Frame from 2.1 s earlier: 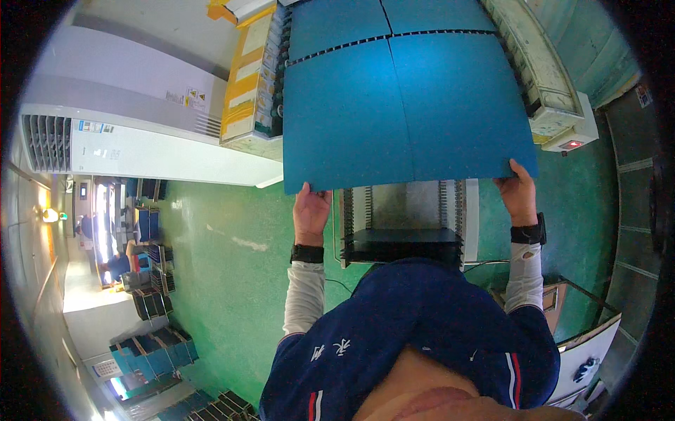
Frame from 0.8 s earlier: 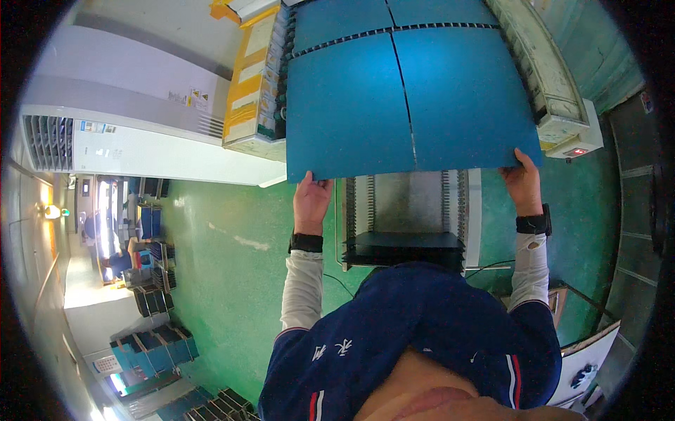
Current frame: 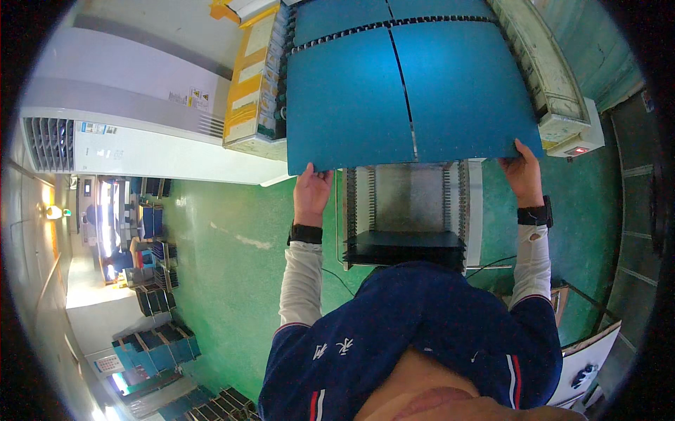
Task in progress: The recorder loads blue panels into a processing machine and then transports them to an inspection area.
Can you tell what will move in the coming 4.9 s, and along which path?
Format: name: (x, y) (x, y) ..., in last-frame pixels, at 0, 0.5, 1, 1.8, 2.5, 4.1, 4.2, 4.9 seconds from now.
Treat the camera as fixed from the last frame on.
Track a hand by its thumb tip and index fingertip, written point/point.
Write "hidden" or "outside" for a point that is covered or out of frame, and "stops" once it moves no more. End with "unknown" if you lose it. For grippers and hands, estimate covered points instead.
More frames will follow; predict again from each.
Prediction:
blue panel: (347, 100) (340, 117) (215, 205) stops
blue panel: (468, 89) (445, 119) (299, 196) stops
left hand: (308, 166)/(312, 160) (304, 163)/(311, 155) (311, 237)/(316, 228) (355, 251)/(348, 248) (358, 247)/(353, 243) (343, 286)/(347, 289) (343, 286)/(347, 290) (350, 292)/(352, 293)
right hand: (520, 141)/(515, 137) (516, 142)/(505, 144) (413, 256)/(405, 242) (411, 249)/(405, 244) (415, 240)/(412, 234) (430, 217)/(432, 206) (430, 217)/(432, 206) (442, 218)/(445, 209)

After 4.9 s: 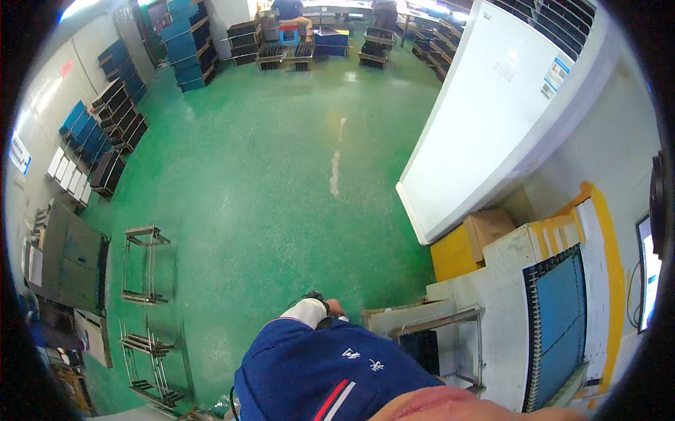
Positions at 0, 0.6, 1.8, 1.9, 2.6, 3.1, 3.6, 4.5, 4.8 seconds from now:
left hand: (344, 318)/(339, 317) (350, 322)/(343, 319) (351, 326)/(341, 322) (352, 326)/(344, 326) (348, 326)/(342, 321) (339, 323)/(332, 320) (327, 321)/(322, 318) stops

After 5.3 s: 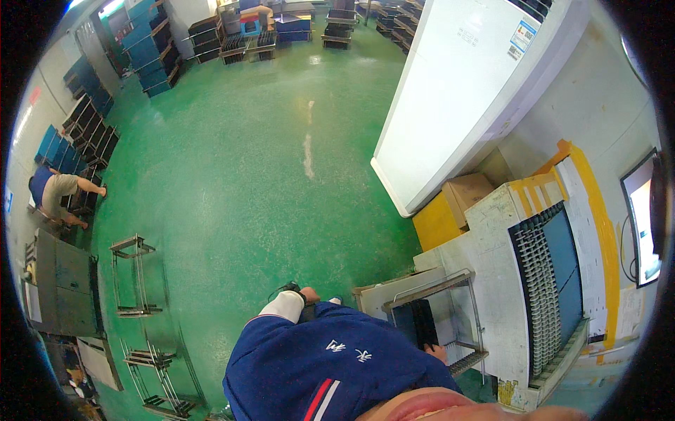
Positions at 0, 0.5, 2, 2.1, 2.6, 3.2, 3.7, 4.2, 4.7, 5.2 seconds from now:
blue panel: hidden hidden hidden hidden hidden (420, 330) (422, 325) (478, 330) (507, 302) (514, 280)
left hand: (318, 299)/(312, 300) (319, 300)/(313, 299) (318, 301)/(313, 299) (318, 301)/(313, 299) (317, 312)/(312, 310) (334, 311)/(327, 315) (343, 301)/(339, 305) (414, 283)/(409, 288) (449, 299)/(448, 304) (478, 285)/(478, 289)
right hand: (427, 349)/(433, 347) (426, 350)/(431, 348) (424, 347)/(431, 349) (426, 348)/(432, 348) (424, 349)/(431, 348) (425, 350)/(429, 349) (429, 349)/(433, 350) (494, 361)/(494, 365) (523, 337)/(524, 332) (536, 312)/(536, 309)

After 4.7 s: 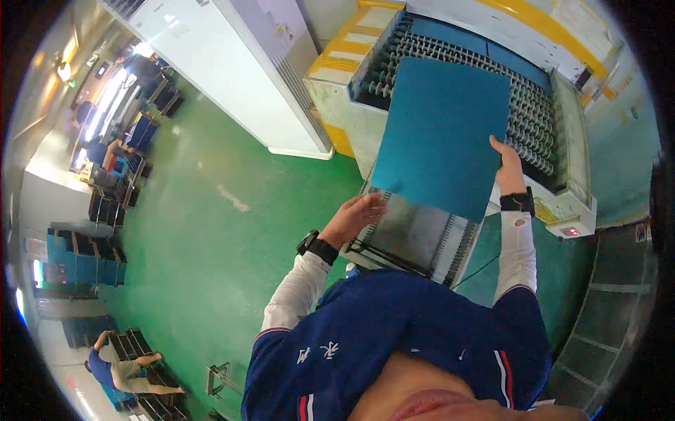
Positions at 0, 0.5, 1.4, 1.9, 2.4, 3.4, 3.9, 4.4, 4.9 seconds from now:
blue panel: (443, 135) (438, 109) (446, 90) (450, 80) (419, 75) stops
blue panel: hidden hidden hidden hidden hidden (399, 260) (398, 260) (390, 251) (381, 248)
left hand: (368, 195)/(381, 194) (385, 156)/(393, 157) (379, 120)/(384, 122) (384, 108)/(388, 111) (395, 122)/(397, 124) (336, 231)/(342, 232) (349, 230)/(352, 230) (354, 237)/(354, 236) (355, 245)/(354, 241)
right hand: (493, 148)/(489, 143) (486, 113)/(484, 110) (509, 162)/(521, 149) (523, 161)/(531, 148) (521, 149)/(529, 137) (535, 196)/(531, 195) (511, 253)/(511, 247) (426, 267)/(430, 257) (401, 263)/(403, 249)

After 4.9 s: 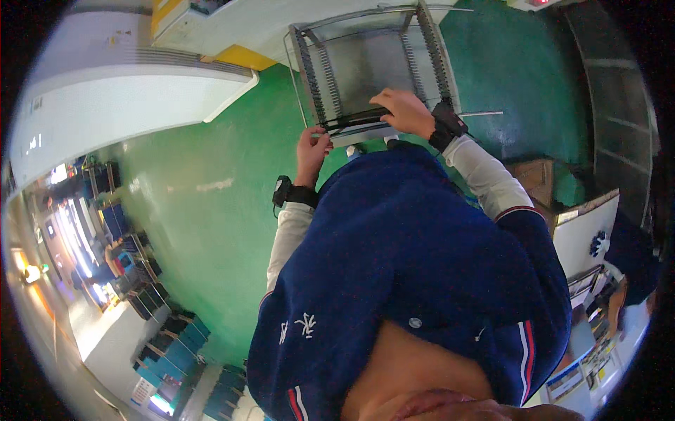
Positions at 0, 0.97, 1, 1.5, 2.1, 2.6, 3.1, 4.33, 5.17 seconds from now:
blue panel: (356, 120) (365, 107) (367, 106) (372, 98) outside (353, 5) outside outside outside
left hand: (327, 135)/(324, 132) (334, 124)/(331, 122) (334, 123)/(331, 121) (331, 113)/(330, 122) (326, 90)/(327, 86) (307, 74)/(300, 73) (315, 51)/(313, 38) (250, 53)/(247, 49) (244, 34)/(243, 30)
right hand: (384, 119)/(376, 104) (397, 103)/(401, 101) (399, 102)/(405, 100) (407, 88)/(412, 83) outside outside (461, 14)/(448, 15) (466, 2)/(463, 9) outside

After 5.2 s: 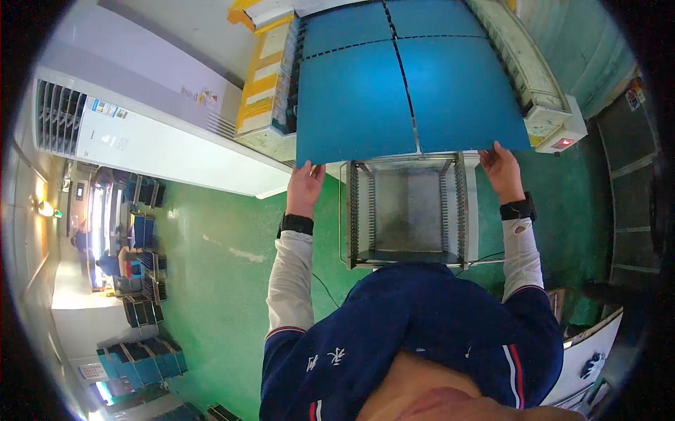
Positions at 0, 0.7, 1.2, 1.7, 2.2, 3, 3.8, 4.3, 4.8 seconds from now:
blue panel: (353, 101) (354, 96) (352, 93) (353, 85) stops
blue panel: (464, 95) (462, 89) (462, 86) (458, 81) (465, 76) stops
left hand: (307, 163)/(308, 158) (308, 157)/(307, 153) (305, 154)/(305, 151) (315, 167)/(316, 162) (381, 265)/(384, 255) (382, 258)/(383, 254) stops
right hand: (498, 143)/(495, 148) (495, 138)/(493, 142) (495, 136)/(492, 138) (492, 134)/(486, 136) (446, 228)/(445, 226) (414, 263)/(417, 260) stops

